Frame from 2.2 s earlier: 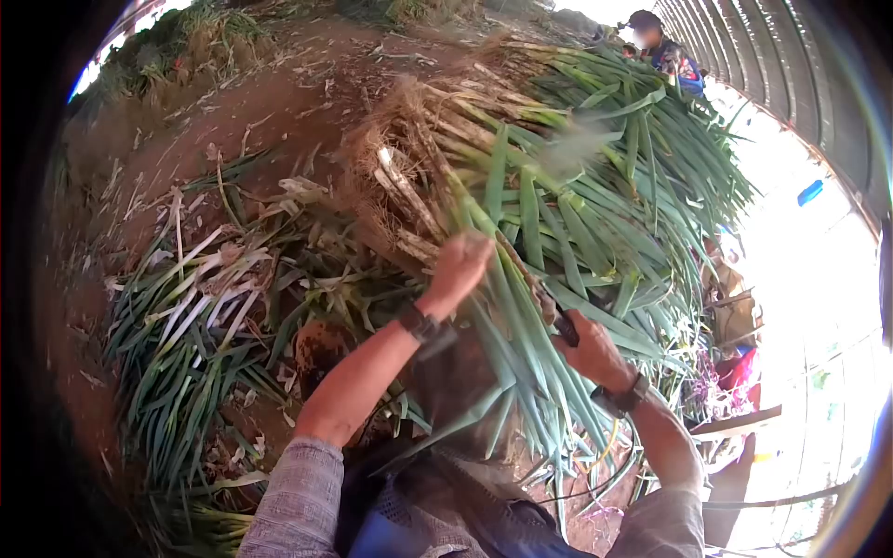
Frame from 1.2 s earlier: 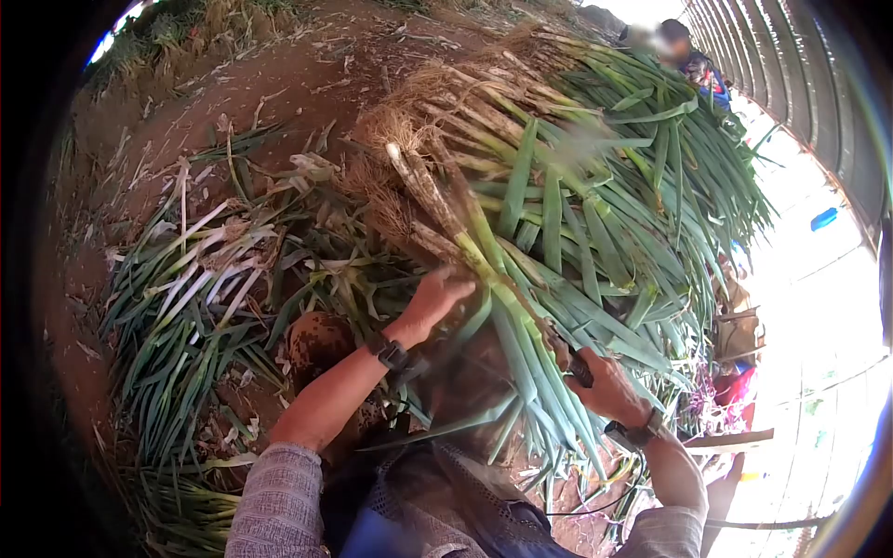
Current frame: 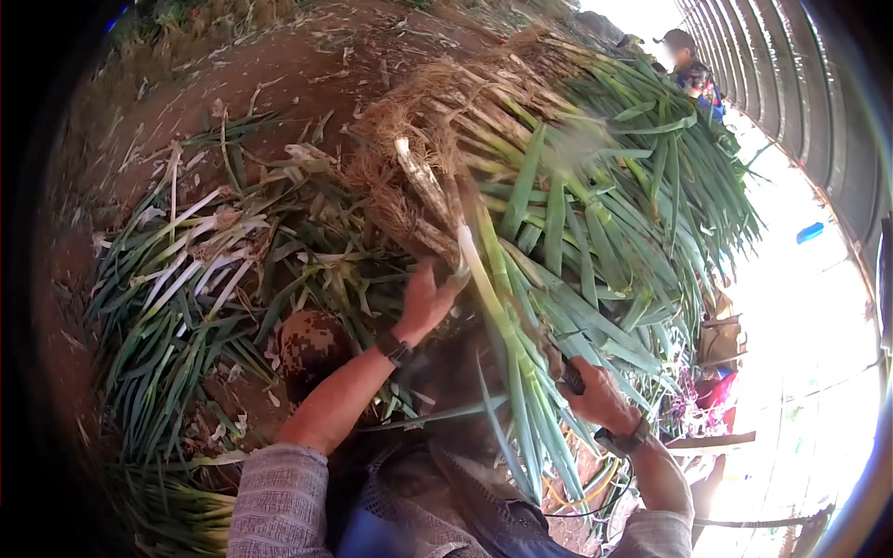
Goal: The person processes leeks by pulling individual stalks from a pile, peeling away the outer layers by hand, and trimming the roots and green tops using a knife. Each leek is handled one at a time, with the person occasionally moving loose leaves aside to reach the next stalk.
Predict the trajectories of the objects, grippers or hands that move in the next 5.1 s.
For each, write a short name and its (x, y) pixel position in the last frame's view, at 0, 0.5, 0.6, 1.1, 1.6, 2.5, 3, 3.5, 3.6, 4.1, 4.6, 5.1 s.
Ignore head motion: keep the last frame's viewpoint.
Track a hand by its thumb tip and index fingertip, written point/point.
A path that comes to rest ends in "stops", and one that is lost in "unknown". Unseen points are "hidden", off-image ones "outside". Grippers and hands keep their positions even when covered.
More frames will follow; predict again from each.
black-handled knife: (558, 363) (529, 296) (524, 281) (528, 264) (541, 332) (535, 298) (533, 299) (548, 301) (558, 302) (529, 316) (516, 314) (518, 318)
thick leek with long leaves: (498, 314) (502, 297) (500, 297) (498, 293) (459, 267) (496, 317) (501, 318) (486, 303) (434, 261) (225, 179) (84, 137) hidden
left hand: (456, 270)/(445, 261) (488, 258)/(480, 269) (488, 261)/(480, 272) (485, 260)/(475, 270) (424, 222)/(430, 223) (477, 282)/(496, 283) (487, 288)/(494, 292) (448, 249)/(465, 252) (392, 209)/(414, 213) (166, 65)/(191, 61) unknown
right hand: (559, 384)/(568, 365) (533, 318)/(543, 299) (526, 302)/(536, 282) (537, 288)/(541, 270) (546, 351)/(550, 330) (549, 319)/(552, 301) (542, 321)/(546, 301) (554, 320)/(560, 300) (563, 326)/(572, 307) (537, 334)/(542, 315) (525, 330)/(526, 312) (525, 336)/(531, 321)

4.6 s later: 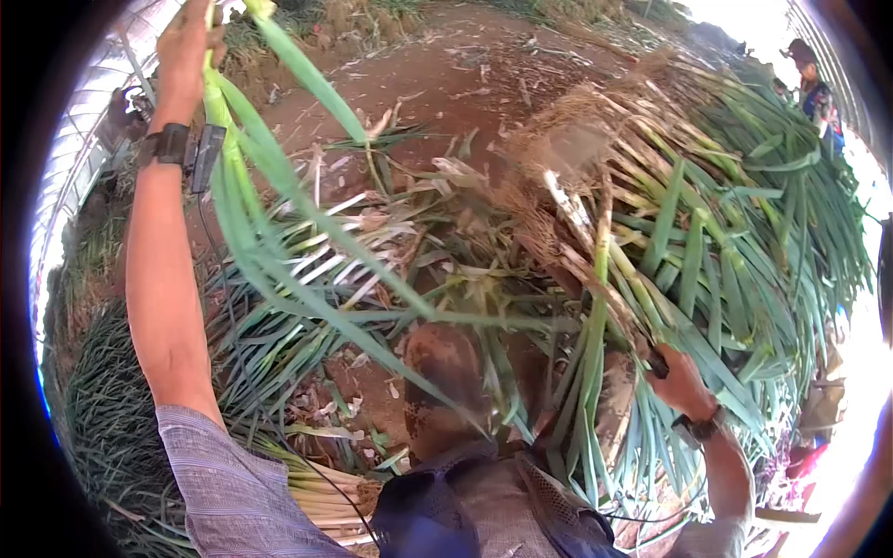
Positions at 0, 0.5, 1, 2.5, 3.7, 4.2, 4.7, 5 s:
black-handled knife: (645, 352) (646, 356) (658, 393) hidden (649, 273) (669, 411) (663, 417) (660, 380)
slender leek: (600, 286) (600, 286) (600, 286) (622, 313) (620, 312) (618, 313) stops
left hand: outside (534, 208)/(573, 240) (746, 504)/(775, 453) (636, 323)/(628, 311) (625, 330)/(629, 323) (620, 319)/(630, 320) (615, 316)/(619, 315) (612, 315)/(616, 316)
right hand: (649, 369)/(654, 352) (649, 374)/(656, 360) (650, 404)/(660, 388) (661, 428)/(668, 409) (658, 292)/(663, 281) (667, 426)/(675, 413) (662, 433)/(672, 419) (659, 400)/(667, 385)

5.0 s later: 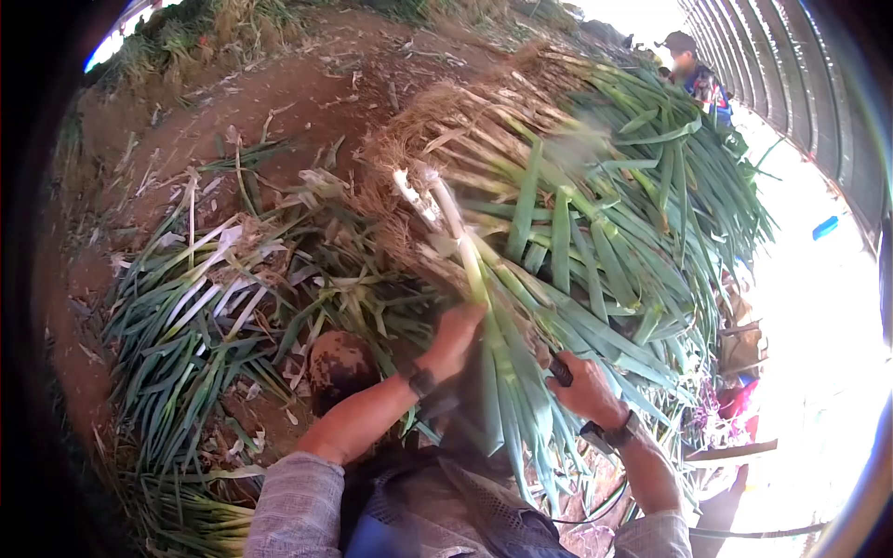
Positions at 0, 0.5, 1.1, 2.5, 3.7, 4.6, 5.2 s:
black-handled knife: (547, 359) (536, 329) (526, 292) (533, 327) (564, 388) (587, 383) (560, 338)
slender leek: (481, 300) (479, 299) (488, 327) (489, 351) (201, 301) stops
thin leek: hidden hidden hidden hidden hidden (505, 301) (478, 289)
thick leek with long white stem: hidden hidden hidden hidden hidden (510, 285) (486, 270)
left hand: (483, 303)/(489, 304) (471, 259)/(467, 259) (486, 301)/(488, 302) (475, 306)/(484, 301) (301, 228)/(311, 231) (485, 232)/(475, 240) (424, 182)/(440, 188)
right hand: (551, 378)/(556, 362) (545, 346)/(549, 329) (533, 310)/(539, 296) (540, 345)/(542, 324) (577, 403)/(576, 388) (585, 404)/(591, 384) (571, 355)/(571, 338)

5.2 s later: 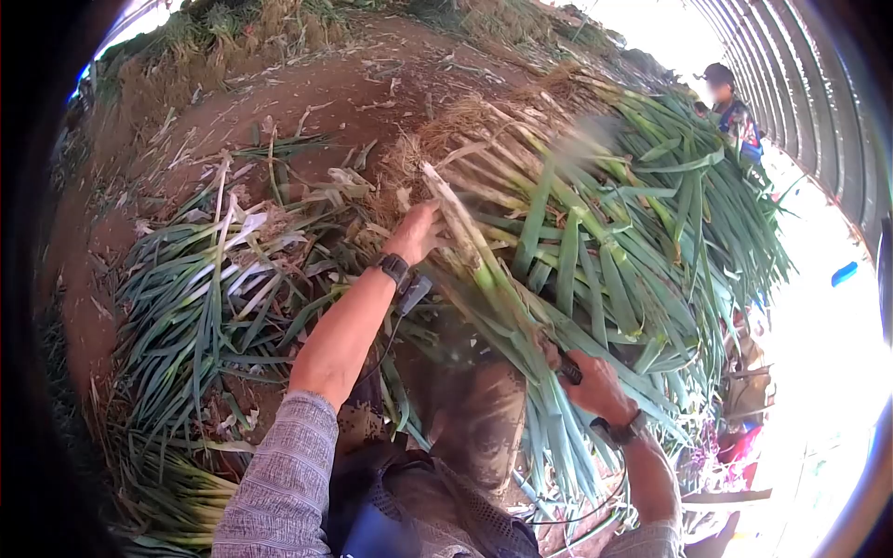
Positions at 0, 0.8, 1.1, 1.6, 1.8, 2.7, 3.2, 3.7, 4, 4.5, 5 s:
black-handled knife: (555, 357) (542, 321) (562, 379) (573, 390) (557, 396) (516, 330) (542, 428) (521, 369) (537, 367) (526, 355) (515, 319)
thin leek: (481, 300) (476, 279) (486, 300) (472, 320) (471, 338) (470, 323) (464, 334) (462, 322) (474, 345) (478, 388) (467, 393)
thick leek with long white stem: (491, 282) (488, 269) (499, 289) (489, 313) (487, 334) (487, 323) (480, 336) (481, 320) (497, 333) (495, 376) (486, 373)
left hand: (440, 189)/(455, 198) (419, 203)/(446, 208) (464, 259)/(475, 260) (458, 269)/(476, 273) (459, 283)/(476, 287) (452, 274)/(459, 276) (437, 260)/(462, 274) (437, 246)/(441, 248) (455, 269)/(458, 273) (472, 330)/(479, 325) (466, 331)/(476, 332)
right hand: (564, 376)/(567, 359) (548, 338)/(556, 322) (566, 399)/(570, 379) (569, 413)/(575, 393) (560, 416)/(565, 396) (524, 350)/(527, 331) (546, 441)/(551, 423) (521, 390)/(531, 371) (540, 390)/(546, 370) (531, 378)/(536, 362) (511, 340)/(522, 329)

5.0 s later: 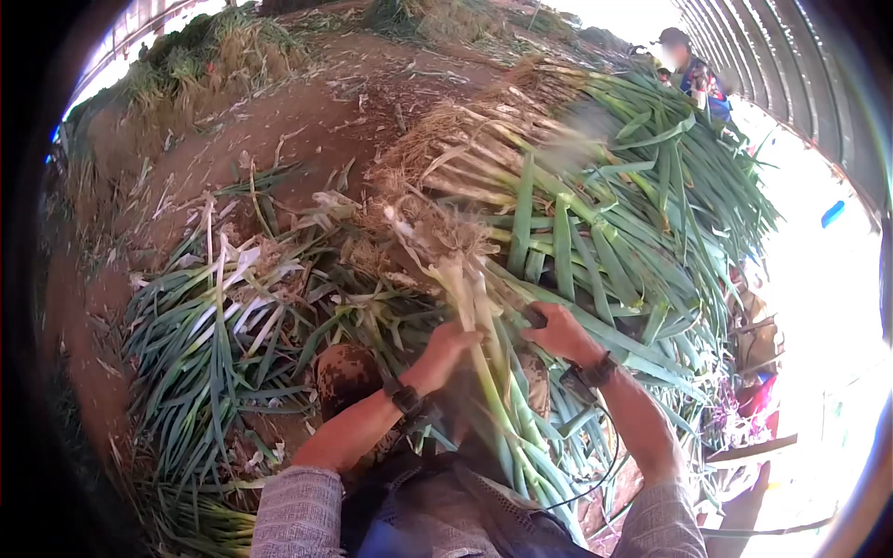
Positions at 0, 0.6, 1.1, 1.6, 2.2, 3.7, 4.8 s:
black-handled knife: (522, 310) (513, 356) (504, 361) (510, 353) (506, 347) (565, 342) (527, 348)
thin leek: (488, 388) (445, 390) (466, 379) (470, 384) (446, 408) hidden hidden
thick leek with long white stem: (504, 365) (513, 318) (513, 318) (513, 318) (513, 318) (508, 322) (458, 377)
left hand: (477, 329)/(487, 328) (395, 302)/(427, 312) (426, 312)/(445, 311) (437, 328)/(458, 332) (407, 320)/(428, 347) (505, 272)/(505, 283) (424, 305)/(443, 316)
right hand: (522, 330)/(530, 318) (523, 370)/(525, 353) (515, 376)/(516, 353) (524, 368)/(524, 346) (520, 365)/(515, 339) (564, 366)/(569, 348) (536, 368)/(538, 340)

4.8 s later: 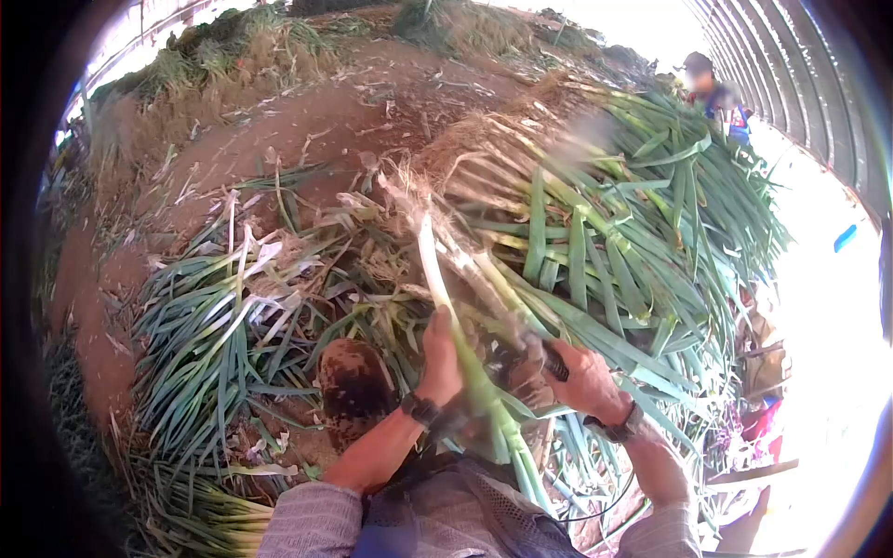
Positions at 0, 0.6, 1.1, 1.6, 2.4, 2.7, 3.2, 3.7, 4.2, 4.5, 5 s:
black-handled knife: (539, 350) (519, 312) (512, 322) (548, 379) (554, 415) (552, 415) (545, 434) (553, 451) (554, 442) (556, 452) (548, 429)
thick leek with long white stem: (472, 371) (467, 368) (455, 375) (443, 332) (452, 346) (450, 342) (473, 355) (479, 365) (474, 364) (469, 369) (470, 370)
left hand: (443, 302)/(460, 315) (450, 322)/(464, 331) (431, 318)/(455, 336) (421, 268)/(430, 277) (448, 297)/(449, 301) (475, 328)/(462, 301) (460, 306)/(470, 318) (468, 315)/(471, 325) (471, 319)/(474, 329) (481, 331)/(481, 336) (472, 327)/(481, 345)
right hand: (546, 370)/(550, 343) (530, 337)/(531, 310) (524, 341)/(521, 318) (558, 393)/(559, 371) (556, 432)/(558, 417) (557, 433)/(559, 419) (560, 445)/(556, 433) (566, 468)/(567, 451) (561, 460)/(563, 444) (569, 465)/(568, 451) (556, 443)/(559, 427)

